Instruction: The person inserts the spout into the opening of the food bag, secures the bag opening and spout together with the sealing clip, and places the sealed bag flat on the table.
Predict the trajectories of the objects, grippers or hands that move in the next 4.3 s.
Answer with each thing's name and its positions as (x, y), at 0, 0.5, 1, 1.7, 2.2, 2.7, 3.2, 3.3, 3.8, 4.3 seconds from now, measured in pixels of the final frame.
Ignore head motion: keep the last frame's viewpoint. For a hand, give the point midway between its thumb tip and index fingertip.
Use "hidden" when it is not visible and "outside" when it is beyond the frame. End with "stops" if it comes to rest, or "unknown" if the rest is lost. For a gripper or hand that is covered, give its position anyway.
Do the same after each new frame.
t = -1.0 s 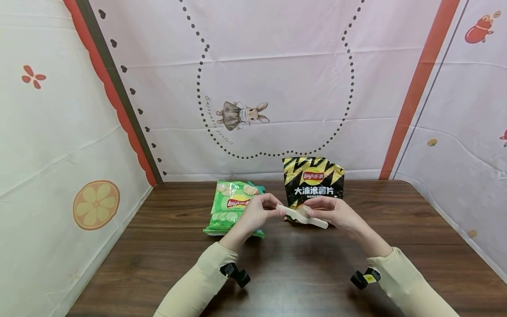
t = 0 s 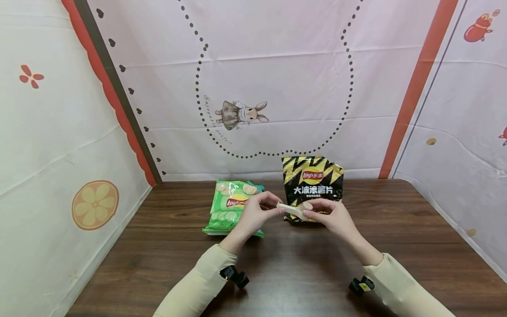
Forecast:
cream plastic sealing clip: (299, 214) (300, 214) (300, 213) (300, 213) (300, 214) (301, 215) (302, 218) (302, 219) (304, 221) (306, 224)

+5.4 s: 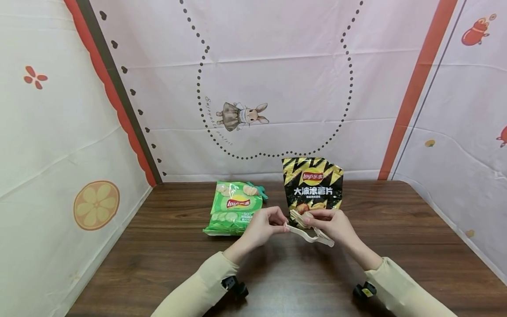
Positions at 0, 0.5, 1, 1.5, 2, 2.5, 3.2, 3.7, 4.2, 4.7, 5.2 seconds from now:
cream plastic sealing clip: (310, 234) (311, 239) (313, 242) (314, 244) (316, 247) stops
beige capped spout: (306, 218) (306, 220) (310, 219) (314, 219) (316, 218) (319, 217) (322, 215) (326, 213) (329, 210) (332, 207) (333, 204)
left hand: (286, 228) (286, 234) (287, 238) (286, 242) (289, 249) (289, 255) (289, 247) (288, 215) (283, 182) (280, 164) (285, 171)
right hand: (303, 218) (304, 218) (308, 218) (313, 216) (316, 215) (317, 215) (321, 212) (326, 209) (329, 205) (332, 203) (335, 200)

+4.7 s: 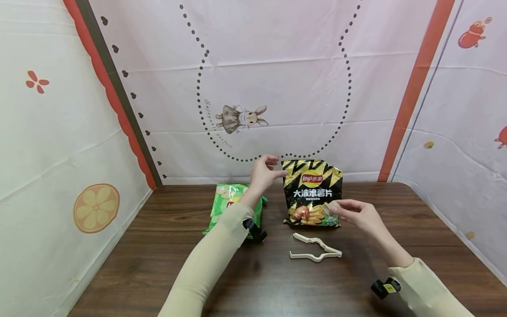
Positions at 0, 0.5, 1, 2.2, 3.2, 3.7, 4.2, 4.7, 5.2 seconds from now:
beige capped spout: (331, 209) (332, 206) (336, 202) (348, 174) (343, 171) (341, 173) (340, 175) (337, 177) (335, 176)
left hand: (280, 166) (285, 172) (284, 176) (282, 182) (283, 182) (282, 182) (283, 181) (283, 181) (285, 176)
right hand: (331, 205) (334, 202) (338, 199) (355, 170) (344, 167) (342, 169) (340, 170) (339, 172) (335, 171)

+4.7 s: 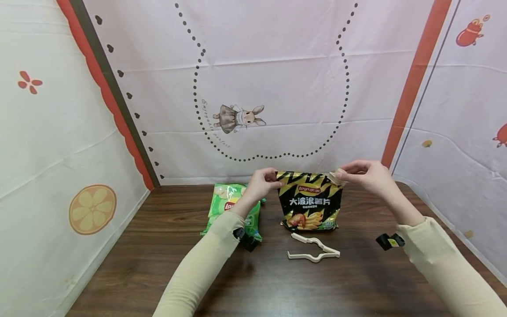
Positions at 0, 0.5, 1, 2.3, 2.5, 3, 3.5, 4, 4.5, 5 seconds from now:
beige capped spout: (335, 177) (333, 176) (332, 177) (329, 179) (328, 178) stops
left hand: (280, 181) (283, 176) (282, 177) (280, 175) (280, 175) (282, 171) (293, 171) (308, 175) (308, 172) (311, 177)
right hand: (337, 172) (333, 171) (331, 173) (327, 176) (327, 176) stops

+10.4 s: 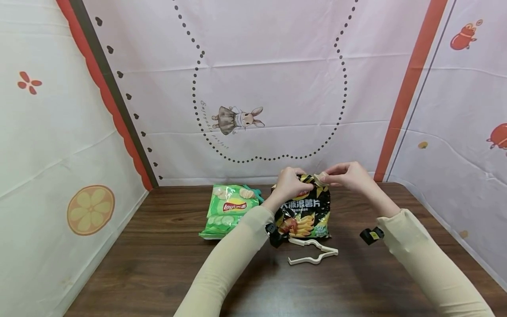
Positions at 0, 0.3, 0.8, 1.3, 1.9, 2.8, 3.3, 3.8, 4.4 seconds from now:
right hand: (320, 176) (321, 176) (321, 174) (332, 181) (329, 226) (322, 252) (319, 257) (321, 263) (327, 258)

